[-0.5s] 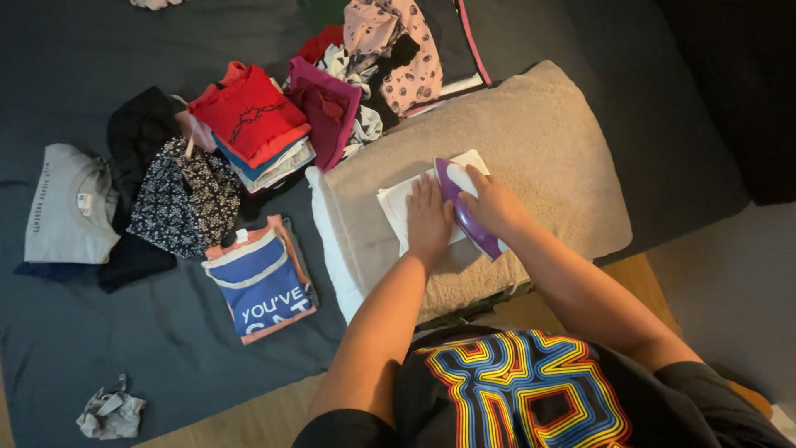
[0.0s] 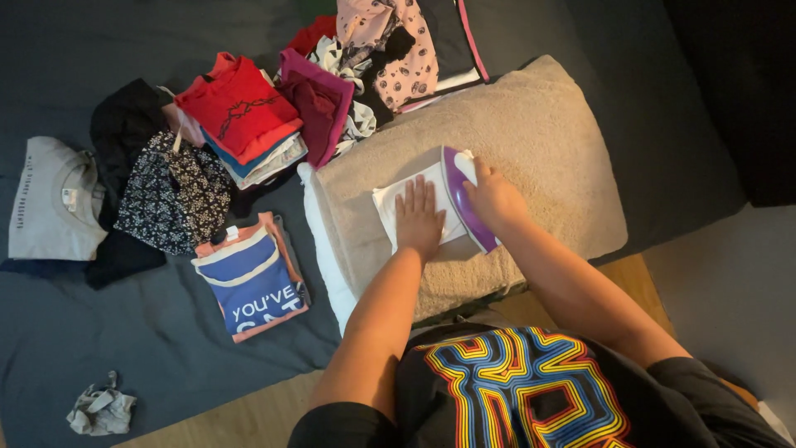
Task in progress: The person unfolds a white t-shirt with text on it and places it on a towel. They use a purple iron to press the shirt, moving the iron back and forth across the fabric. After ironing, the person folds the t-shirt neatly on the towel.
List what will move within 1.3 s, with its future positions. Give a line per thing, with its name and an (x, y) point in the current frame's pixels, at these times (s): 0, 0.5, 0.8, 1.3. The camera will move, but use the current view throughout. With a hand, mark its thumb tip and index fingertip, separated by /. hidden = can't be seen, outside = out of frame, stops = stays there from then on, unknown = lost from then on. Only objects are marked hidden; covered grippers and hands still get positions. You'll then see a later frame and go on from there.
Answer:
purple and white iron: (470, 199) (481, 203) (499, 200) (474, 202)
left hand: (447, 211)/(430, 184) (453, 220)/(429, 183) (433, 230)/(420, 197) (417, 237)/(406, 206)
right hand: (467, 185)/(479, 163) (481, 191)/(493, 169) (494, 204)/(508, 183) (476, 222)/(465, 210)

